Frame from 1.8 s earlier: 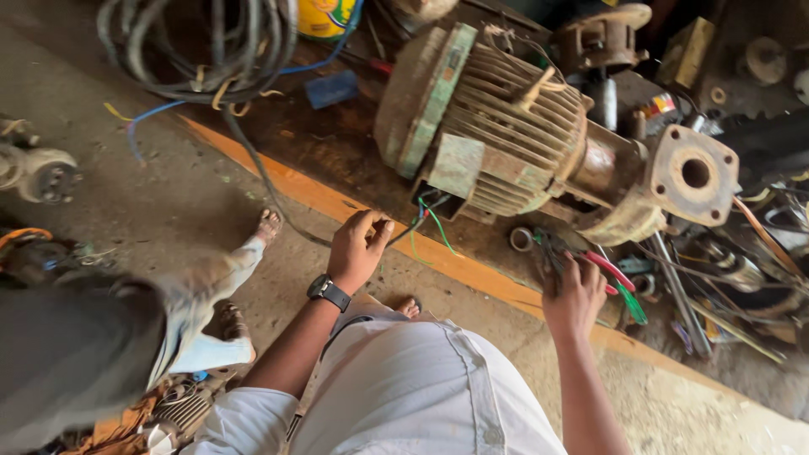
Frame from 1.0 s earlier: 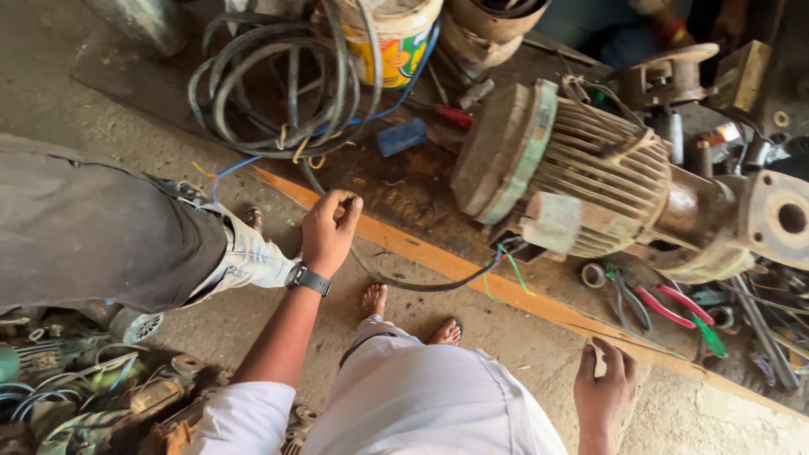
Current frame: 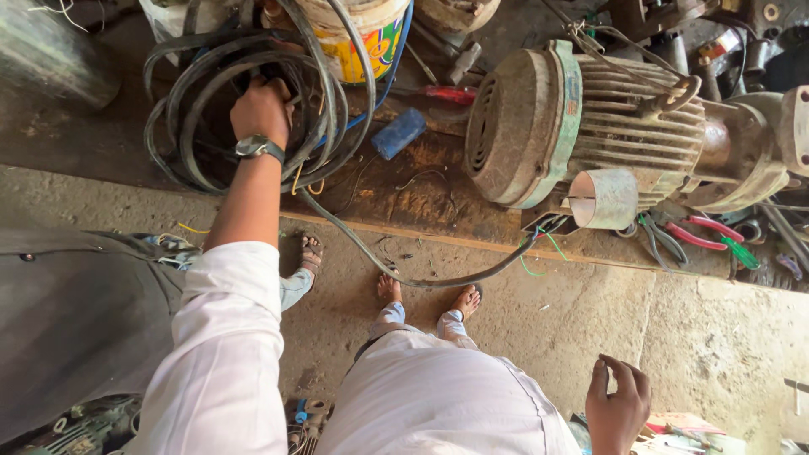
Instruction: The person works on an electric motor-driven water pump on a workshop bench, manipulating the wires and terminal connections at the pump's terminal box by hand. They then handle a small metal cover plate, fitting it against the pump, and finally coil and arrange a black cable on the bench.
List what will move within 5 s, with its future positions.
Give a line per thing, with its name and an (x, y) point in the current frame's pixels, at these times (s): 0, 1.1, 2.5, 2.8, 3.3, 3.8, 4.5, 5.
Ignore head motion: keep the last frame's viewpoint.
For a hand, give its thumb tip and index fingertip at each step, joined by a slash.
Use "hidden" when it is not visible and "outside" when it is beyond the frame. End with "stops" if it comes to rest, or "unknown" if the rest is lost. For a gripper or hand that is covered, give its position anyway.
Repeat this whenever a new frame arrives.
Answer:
pale green metal terminal box cover: hidden (485, 219) (669, 308) (591, 282) (580, 254) (535, 221) (538, 232) (528, 209)
left hand: (294, 103)/(285, 93) (445, 260)/(462, 258) (359, 205)/(372, 184) (380, 182)/(393, 165) (487, 250)/(482, 238) (517, 237)/(504, 223) (491, 230)/(520, 237) (499, 209)/(489, 215)
right hand: (602, 364)/(603, 360) (588, 246)/(506, 229) (702, 348)/(678, 289) (597, 303)/(607, 263) (570, 274)/(599, 234) (540, 227)/(547, 202) (556, 255)/(569, 222) (555, 223)/(562, 214)

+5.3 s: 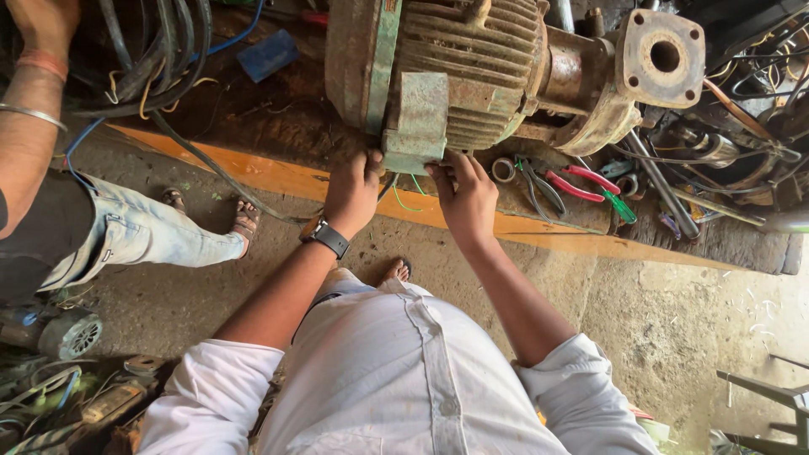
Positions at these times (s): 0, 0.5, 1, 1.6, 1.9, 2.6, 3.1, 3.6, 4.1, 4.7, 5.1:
left hand: (383, 149)/(376, 158) (383, 141)/(369, 143) (380, 152)/(382, 150) (380, 150)/(374, 144) (390, 164)/(378, 161) (392, 164)/(370, 153) (383, 166)/(362, 156) (394, 164)/(368, 147) (409, 171)/(387, 141) (269, 163)/(271, 139) (251, 168)/(280, 146)
right hand: (432, 165)/(442, 154) (432, 162)/(440, 151) (422, 164)/(444, 129) (427, 159)/(444, 136) (431, 160)/(445, 136) (432, 166)/(438, 146) (416, 189)/(422, 174) (418, 176)/(433, 169) (430, 177)/(462, 154) (447, 207)/(464, 197) (422, 220)/(425, 213)

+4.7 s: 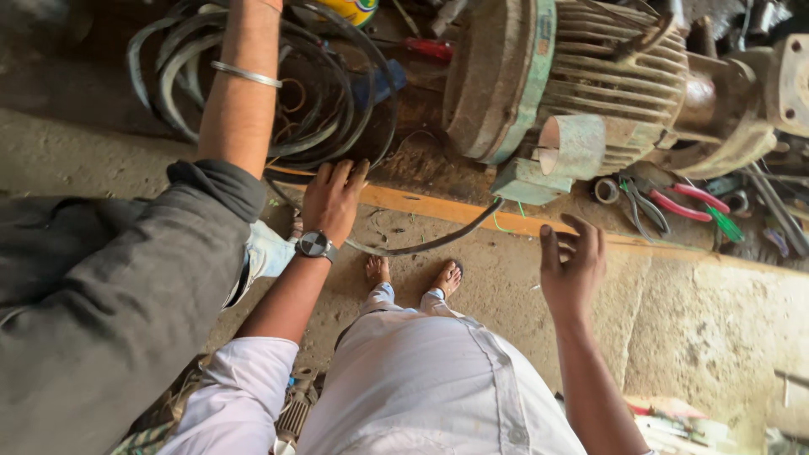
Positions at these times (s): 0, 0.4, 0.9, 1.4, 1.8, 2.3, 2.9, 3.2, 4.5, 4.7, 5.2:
long thin metal bolt: hidden hidden hidden hidden hidden hidden (547, 224) (548, 216) (536, 203) (536, 198) (529, 197)
left hand: (362, 185)/(365, 162) (344, 190)/(372, 168) (380, 175)/(383, 153) (382, 163)/(378, 162) (382, 168)/(380, 157) (400, 193)/(409, 189) (497, 206)/(484, 192) (490, 198)/(471, 192) (510, 183)/(506, 186) stops
right hand: (546, 228)/(564, 218) (526, 244)/(528, 237) (524, 259)/(525, 254) (505, 256)/(508, 251) (500, 258)/(500, 252) (480, 259)/(486, 239) (547, 255)/(555, 244) (550, 241)/(560, 233) (535, 209)/(545, 202) (535, 205)/(546, 198) (529, 201)/(538, 205)

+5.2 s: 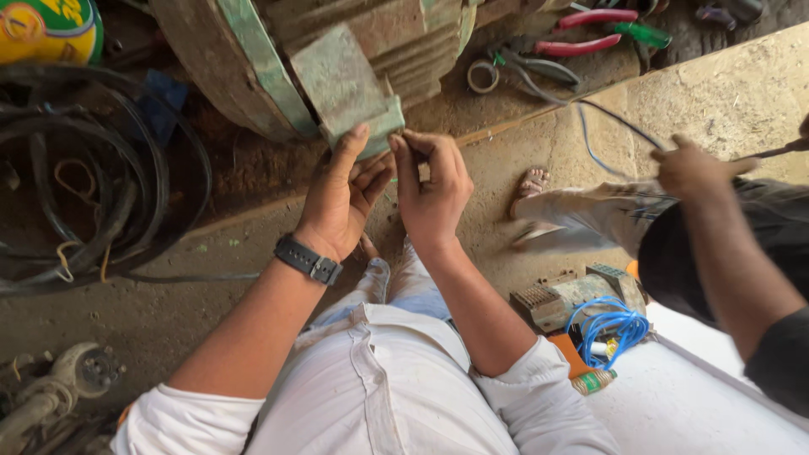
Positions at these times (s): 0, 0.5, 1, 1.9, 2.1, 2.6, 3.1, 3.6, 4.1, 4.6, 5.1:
left hand: (358, 131)/(370, 132) (350, 134)/(366, 130) (347, 130)/(369, 128) (365, 131)/(383, 129) (366, 132)/(383, 128) (367, 131)/(390, 133) (370, 131)/(386, 129) (366, 133)/(385, 128) (368, 130)/(382, 129) (367, 141)/(382, 137) (367, 154)/(378, 144)
right hand: (397, 140)/(409, 139) (398, 142)/(404, 132) (400, 127)/(400, 139) (403, 142)/(413, 141) (421, 124)/(402, 148) (418, 130)/(403, 146) (404, 136)/(416, 141) (410, 136)/(422, 139) (403, 138)/(417, 141) (405, 153)/(416, 147) (410, 145)/(421, 140)

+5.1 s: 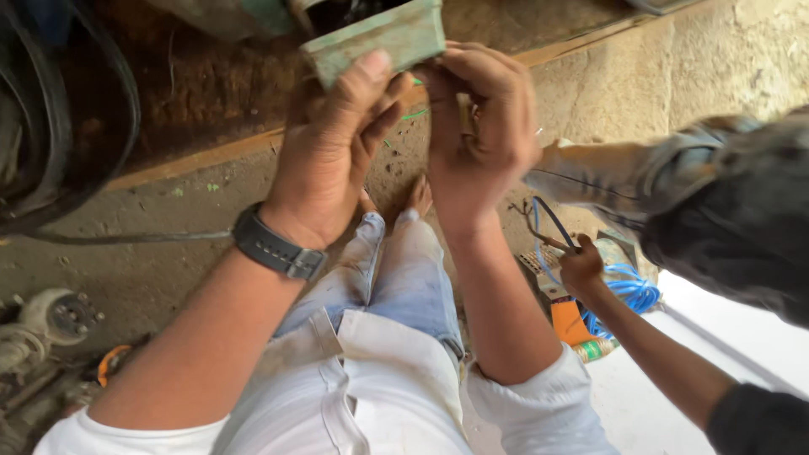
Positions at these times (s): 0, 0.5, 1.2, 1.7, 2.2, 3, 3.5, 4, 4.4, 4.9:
pale green metal terminal box cover: (375, 45) (404, 59) (360, 46) (379, 46) (378, 47) (368, 24) (369, 26) (400, 44) (398, 50) (394, 54)
long thin metal bolt: hidden hidden hidden (451, 51) (447, 61) (433, 42) (427, 48) (423, 55) (419, 59) (410, 65)
left hand: (369, 72)/(384, 61) (405, 104)/(421, 73) (383, 66)/(399, 36) (389, 85)/(394, 40) (403, 73)/(381, 45) (372, 39)/(380, 56) (351, 38)/(373, 66) (349, 60)/(368, 50) (342, 65)/(358, 50) (346, 74)/(362, 57)
right hand: (433, 64)/(451, 54) (470, 72)/(489, 78) (466, 60)/(485, 65) (457, 68)/(476, 73) (435, 66)/(453, 71) (429, 46)/(451, 47) (432, 54)/(453, 53) (421, 66)/(440, 55) (421, 79)/(435, 61) (414, 88)/(424, 59)

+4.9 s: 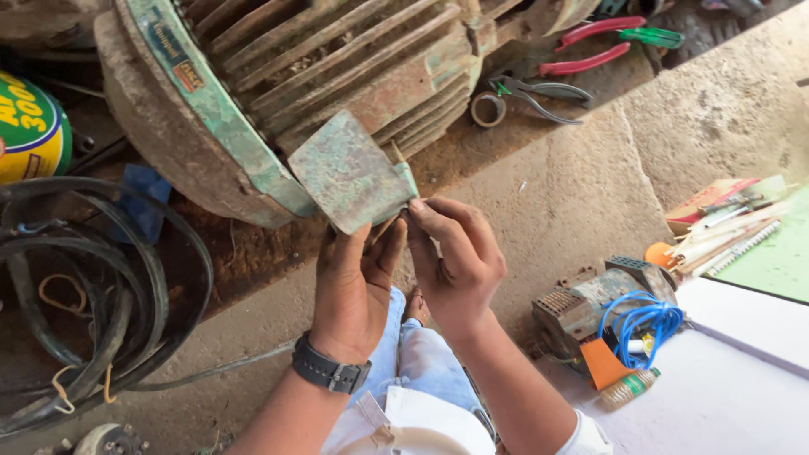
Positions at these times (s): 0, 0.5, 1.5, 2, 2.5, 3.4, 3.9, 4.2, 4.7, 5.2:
pale green metal terminal box cover: (394, 200) (383, 196) (373, 187) (372, 179) (374, 199) (386, 186) (383, 196) (379, 197) (368, 196) (368, 193)
left hand: (362, 218)/(370, 200) (358, 211)/(369, 196) (352, 193)/(370, 197) (349, 183)/(374, 200) (337, 228)/(351, 204) (349, 216)/(373, 207) (372, 219)/(370, 209) (361, 226)/(340, 199) (346, 223)/(340, 202) (337, 214)/(339, 198)
right hand: (414, 221)/(418, 206) (407, 213)/(412, 202) (400, 192)/(410, 196) (402, 179)/(402, 189) (401, 193)/(413, 185) (412, 187)/(419, 186) (415, 199)/(426, 193) (414, 204)/(423, 201) (406, 207)/(412, 200) (413, 225)/(409, 195)

